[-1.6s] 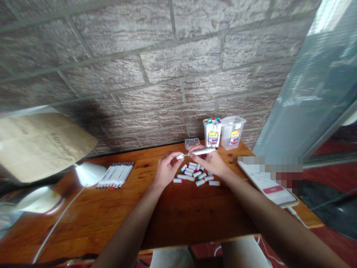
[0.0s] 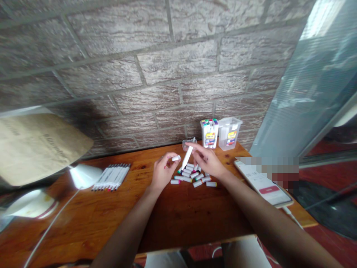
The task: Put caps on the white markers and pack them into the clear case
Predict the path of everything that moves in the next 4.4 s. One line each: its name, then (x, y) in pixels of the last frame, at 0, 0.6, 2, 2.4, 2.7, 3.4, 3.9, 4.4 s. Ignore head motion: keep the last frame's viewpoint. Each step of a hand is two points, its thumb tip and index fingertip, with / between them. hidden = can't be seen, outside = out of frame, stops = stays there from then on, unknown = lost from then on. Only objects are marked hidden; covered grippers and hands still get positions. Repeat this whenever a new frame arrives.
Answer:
uncapped white marker: (187, 157) (198, 158) (204, 160) (208, 164) (202, 168) (194, 167) (198, 164) (198, 158)
right hand: (193, 153)/(186, 144) (197, 149)/(199, 148) (206, 150)/(202, 144) (205, 153)/(198, 143) (204, 164)/(198, 158) (201, 168)/(195, 159) (202, 155)/(193, 148) (200, 144)/(191, 141)

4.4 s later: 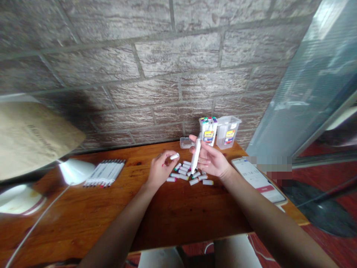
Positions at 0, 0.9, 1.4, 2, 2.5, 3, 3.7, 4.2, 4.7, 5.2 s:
uncapped white marker: (196, 156) (203, 149) (200, 150) (200, 151) (201, 152) (201, 152) (202, 151) (203, 150) stops
white marker cap: (175, 156) (185, 164) (187, 165) (187, 168) (188, 168) (188, 168) (187, 167) (186, 166) stops
left hand: (178, 158)/(177, 156) (188, 169)/(186, 162) (190, 171)/(187, 164) (192, 173)/(189, 166) (191, 173)/(189, 167) (190, 173)/(188, 167) (191, 172)/(187, 166) (189, 171)/(187, 165) (188, 169)/(188, 164) (187, 168)/(187, 163)
right hand: (198, 142)/(189, 138) (204, 132)/(191, 134) (203, 134)/(190, 132) (200, 142)/(195, 141) (201, 142)/(198, 140) (200, 143)/(199, 141) (200, 142)/(199, 141) (201, 142)/(199, 140) (202, 141)/(199, 140) (201, 142)/(197, 142)

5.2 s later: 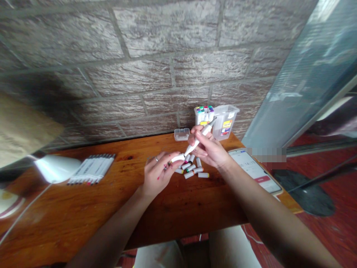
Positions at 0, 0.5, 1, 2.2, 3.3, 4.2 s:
uncapped white marker: (199, 139) (202, 137) (201, 137) (200, 138) (196, 138) (204, 131)
left hand: (181, 162)/(181, 157) (176, 158)/(176, 152) (178, 160)/(178, 153) (177, 161)/(180, 152) (174, 149)/(181, 164) (178, 153)/(180, 172)
right hand: (197, 132)/(192, 133) (200, 125)/(194, 132) (200, 129)/(193, 131) (200, 134)/(194, 133) (195, 131)/(193, 130) (200, 123)/(199, 123)

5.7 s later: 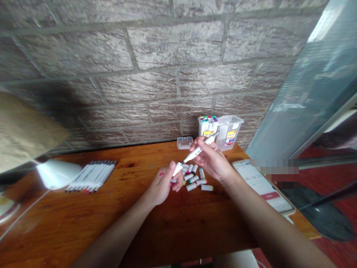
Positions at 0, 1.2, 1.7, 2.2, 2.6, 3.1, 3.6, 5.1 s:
left hand: (174, 162)/(174, 182) (175, 162)/(175, 181) (176, 163)/(175, 182) (175, 164)/(175, 182) (175, 164)/(175, 182) (175, 164)/(175, 182) (176, 165)/(176, 183) (183, 169)/(182, 178)

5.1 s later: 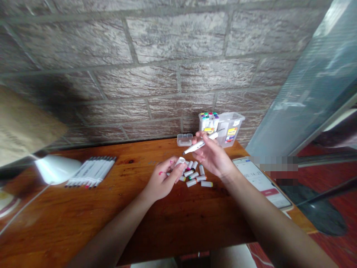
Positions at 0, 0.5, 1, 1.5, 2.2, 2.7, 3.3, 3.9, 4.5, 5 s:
uncapped white marker: (202, 143) (201, 146) (202, 147) (202, 148) (203, 148) (205, 145) (203, 150) (203, 149) (206, 143) (203, 142)
left hand: (184, 165)/(182, 174) (183, 164)/(183, 171) (186, 170)/(184, 170) (187, 171)/(185, 166) (185, 169)/(183, 163) (185, 168)/(181, 163) (184, 167)/(180, 162) (182, 165)/(182, 160) (180, 163)/(179, 158) (180, 162)/(178, 155)
right hand: (202, 136)/(198, 136) (199, 138)/(195, 138) (204, 137)/(199, 145) (204, 137)/(200, 143) (203, 137)/(200, 145) (206, 137)/(202, 139) (200, 143)/(199, 149) (195, 144)/(195, 149) (198, 136)/(196, 143) (195, 144)/(194, 140)

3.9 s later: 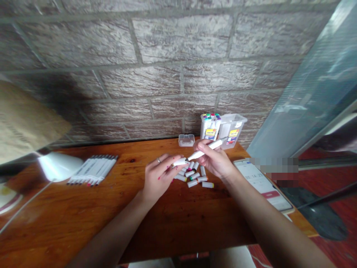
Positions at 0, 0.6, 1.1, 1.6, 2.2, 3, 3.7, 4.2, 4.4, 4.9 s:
uncapped white marker: (205, 150) (208, 144) (205, 142) (203, 145) (209, 139) (184, 165) (179, 171) (183, 164) (191, 156) (204, 144)
white marker cap: (180, 162) (177, 159) (177, 158) (178, 159) (182, 163) (169, 154) (175, 159) (171, 153) (171, 153) (177, 151)
left hand: (184, 165)/(185, 160) (182, 163)/(182, 157) (182, 161)/(181, 155) (183, 163)/(181, 156) (185, 167)/(184, 163) (168, 154)/(170, 166) (182, 167)/(173, 171) (169, 153)/(172, 165) (169, 152)/(172, 165) (177, 157)/(178, 152)
right hand: (198, 144)/(198, 150) (201, 136)/(199, 143) (198, 144)/(197, 140) (196, 144)/(195, 145) (200, 134)/(201, 140) (175, 172)/(178, 178) (174, 181)/(176, 183) (174, 177)/(175, 162) (183, 156)/(178, 150) (204, 134)/(195, 131)

